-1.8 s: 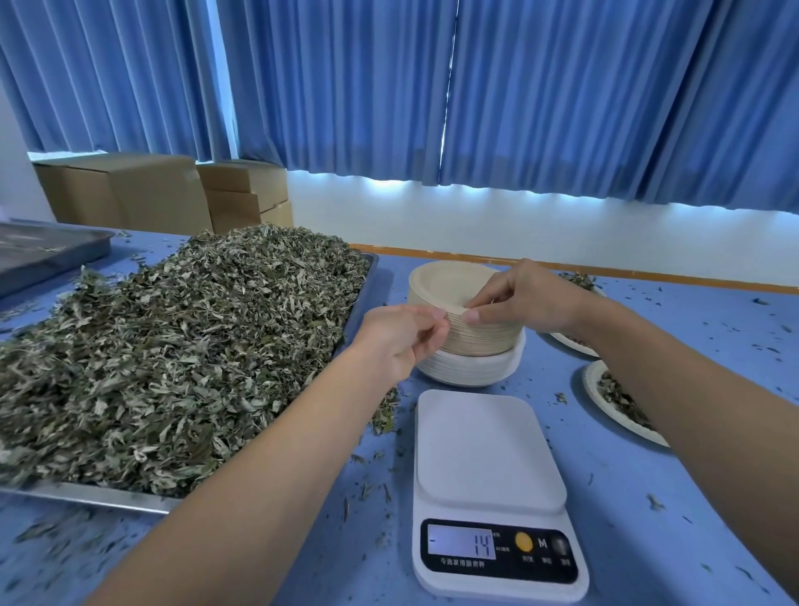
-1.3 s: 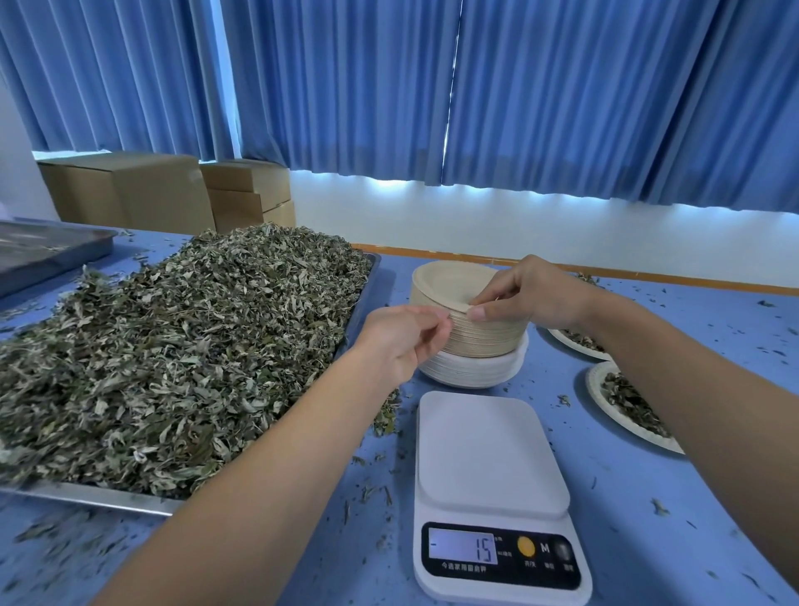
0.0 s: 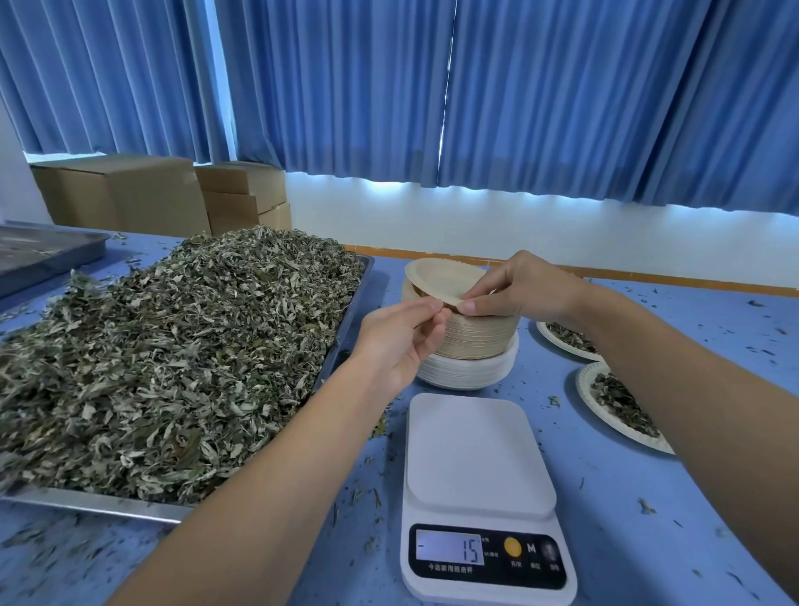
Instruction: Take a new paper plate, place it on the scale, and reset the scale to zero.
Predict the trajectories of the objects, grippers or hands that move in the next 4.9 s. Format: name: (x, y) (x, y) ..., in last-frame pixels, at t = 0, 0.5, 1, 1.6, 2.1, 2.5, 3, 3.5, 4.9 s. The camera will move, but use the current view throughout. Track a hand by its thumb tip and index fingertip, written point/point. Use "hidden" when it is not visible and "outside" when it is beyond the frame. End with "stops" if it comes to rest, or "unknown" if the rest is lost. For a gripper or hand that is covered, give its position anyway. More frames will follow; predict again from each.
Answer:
beige paper plate: (457, 282) (455, 284) (473, 354) (484, 475) (452, 479) stops
large handful of dried herbs: hidden hidden hidden hidden hidden hidden hidden (294, 338) (320, 318)
left hand: (441, 309)/(443, 309) (442, 309)/(443, 311) (415, 326)/(416, 319) (342, 272)/(345, 275) (306, 352)/(299, 322) (312, 354)/(299, 339) (296, 353)/(302, 333) (301, 346)/(306, 324) (328, 325)/(325, 308)
right hand: (460, 304)/(457, 302) (457, 304)/(455, 303) (494, 387)/(491, 381) (502, 451)/(494, 438) (580, 375)/(552, 391) (570, 382)/(542, 395) (544, 568)/(522, 434) (535, 561)/(516, 423) (505, 533)/(538, 576)

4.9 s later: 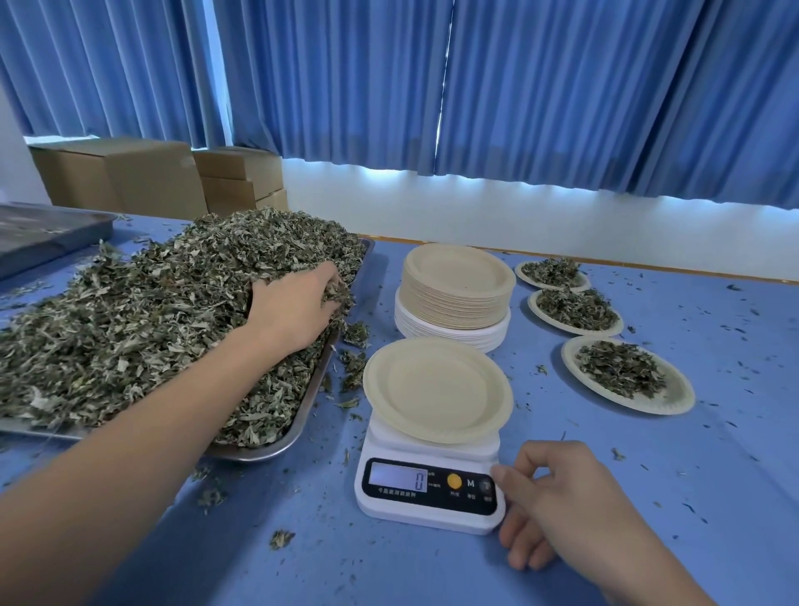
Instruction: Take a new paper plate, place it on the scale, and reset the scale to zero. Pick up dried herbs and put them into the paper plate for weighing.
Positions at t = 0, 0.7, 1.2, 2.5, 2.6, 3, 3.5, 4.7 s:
large handful of dried herbs: (327, 292) (350, 265) (441, 368) (449, 383) stops
pinch of dried herbs: hidden hidden hidden hidden hidden hidden (456, 332) (455, 315)
left hand: (335, 297)/(333, 282) (363, 273)/(365, 259) (471, 363)/(465, 340) (362, 317)/(393, 328) (358, 314)/(393, 330) (359, 310)/(380, 313) (391, 329)/(401, 317) (382, 322)/(388, 317)
right hand: (495, 470)/(522, 503) (535, 387)/(536, 412) (532, 390)/(534, 415) (527, 357)/(517, 414) (526, 357)/(528, 422) (530, 342)/(536, 377) (424, 350)/(432, 320) (441, 303)/(454, 317)

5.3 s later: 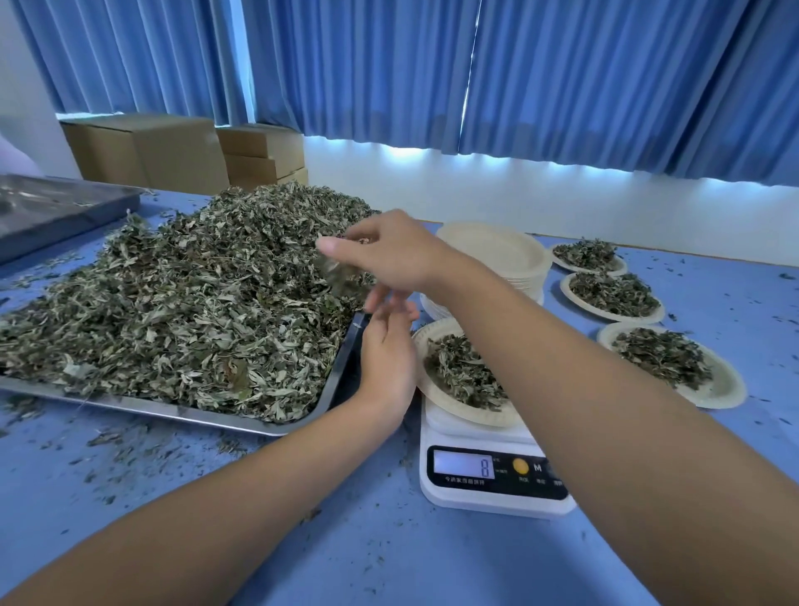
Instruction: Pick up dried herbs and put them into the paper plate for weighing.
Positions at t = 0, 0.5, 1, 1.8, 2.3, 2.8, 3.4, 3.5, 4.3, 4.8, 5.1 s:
pinch of dried herbs: hidden hidden (499, 351) (493, 302) (409, 276) hidden hidden hidden hidden hidden hidden
pinch of dried herbs: hidden hidden hidden hidden hidden hidden hidden hidden hidden (492, 340) (498, 319)
left hand: (394, 309)/(418, 305) (401, 308)/(427, 307) (401, 309)/(427, 307) (403, 310)/(428, 309) (405, 315)/(429, 316) (408, 313)/(431, 315) (398, 312)/(423, 314) (398, 312)/(423, 314) (401, 313)/(426, 315) stops
right hand: (326, 243)/(345, 256) (494, 295)/(496, 299) (486, 361)/(489, 332) (505, 301)/(501, 289) (415, 278)/(410, 268) (451, 292)/(442, 291) (518, 310)/(520, 315) (514, 307)/(518, 318) (482, 328)/(489, 325) (490, 345)/(492, 338) (500, 323)/(501, 320)

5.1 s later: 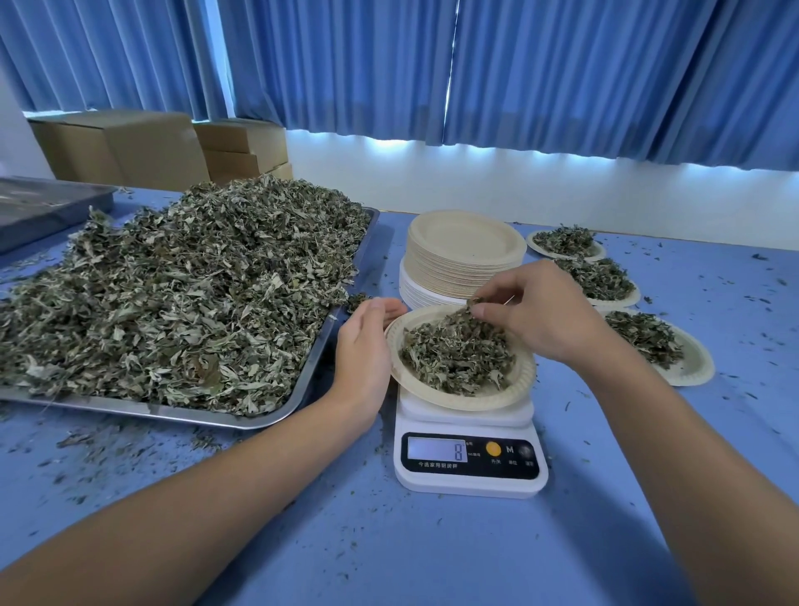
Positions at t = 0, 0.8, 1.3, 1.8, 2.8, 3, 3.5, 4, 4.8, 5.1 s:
beige paper plate: (461, 357) (461, 357) (461, 357) (461, 357) (461, 357) (461, 357) (461, 357) (463, 358) (708, 452) (733, 464)
large handful of dried herbs: (458, 352) (458, 352) (458, 352) (458, 352) (458, 352) (458, 352) (458, 352) (458, 352) (735, 457) (753, 470)
pinch of dried herbs: (472, 306) (296, 285) hidden hidden hidden hidden hidden hidden hidden hidden
pinch of dried herbs: hidden hidden hidden hidden (447, 299) (445, 297) (281, 290) hidden hidden hidden
left hand: (375, 305)/(404, 307) (368, 317)/(393, 310) (379, 305)/(405, 308) (379, 305)/(403, 305) (385, 309)/(404, 307) (381, 307)/(403, 306) (378, 315)/(403, 323) (390, 308)/(415, 306) (729, 519)/(634, 389) (756, 537)/(655, 375)
right hand: (473, 310)/(474, 307) (305, 291)/(302, 274) (467, 289)/(461, 294) (480, 301)/(466, 306) (460, 303)/(456, 302) (458, 299)/(453, 298) (313, 279)/(310, 246) (504, 319)/(507, 327) (723, 419)/(713, 418) (739, 421)/(737, 419)

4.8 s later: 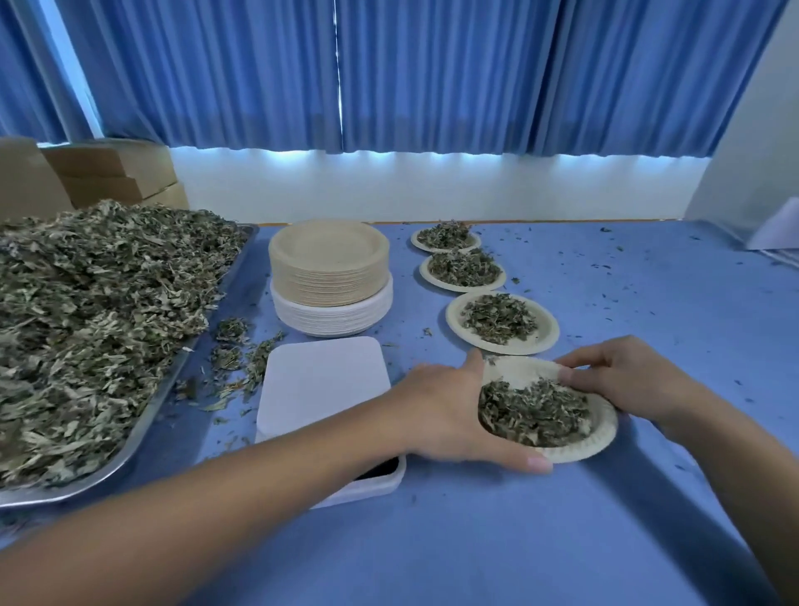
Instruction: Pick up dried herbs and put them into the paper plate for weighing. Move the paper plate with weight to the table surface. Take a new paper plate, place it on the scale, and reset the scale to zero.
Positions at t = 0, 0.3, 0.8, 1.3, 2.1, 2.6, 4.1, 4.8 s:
beige paper plate: (539, 409) (559, 415) (565, 407) (502, 408) stops
beige paper plate: (328, 246) (328, 246) (328, 246) (328, 246) (318, 242) (318, 241) (320, 234) (318, 269)
large handful of dried herbs: (534, 412) (563, 418) (563, 410) (507, 406) stops
left hand: (547, 466)/(486, 364) (574, 475)/(501, 348) (558, 450)/(495, 361) (306, 288)/(308, 290) (293, 265)/(304, 267) (297, 272)/(305, 273) (297, 258)/(307, 259) (258, 274)/(267, 303)
right hand: (559, 376)/(551, 377) (572, 375)/(571, 373) (574, 345)/(570, 337) (323, 260)/(319, 244) (301, 268)/(301, 266) (304, 265)/(305, 263) (306, 253)/(303, 253) (341, 294)/(324, 291)

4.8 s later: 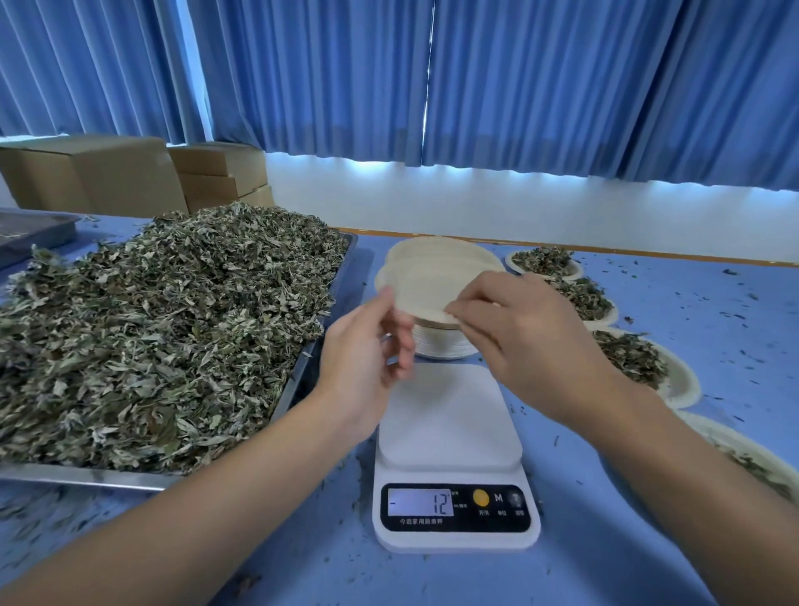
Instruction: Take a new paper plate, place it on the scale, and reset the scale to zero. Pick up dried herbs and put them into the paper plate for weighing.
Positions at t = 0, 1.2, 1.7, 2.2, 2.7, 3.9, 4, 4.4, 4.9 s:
beige paper plate: (443, 290) (435, 397) stops
small handful of dried herbs: hidden hidden hidden (280, 289) (292, 297) (401, 278) (428, 314) (445, 379) (445, 379)
left hand: (393, 291)/(404, 323) (323, 327)/(351, 331) (303, 291)/(323, 275) (234, 287)/(240, 279) (318, 353)/(328, 333) (320, 334)/(351, 324) (321, 333)/(352, 326) (335, 330)/(341, 308) (277, 342)/(281, 325)
right hand: (476, 322)/(459, 316) (536, 369)/(514, 374) (488, 355)/(494, 323) (287, 313)/(291, 270) (296, 297)/(290, 303) (391, 286)/(381, 262) (411, 328)/(407, 304) (432, 332)/(426, 334) (536, 334)/(511, 337)

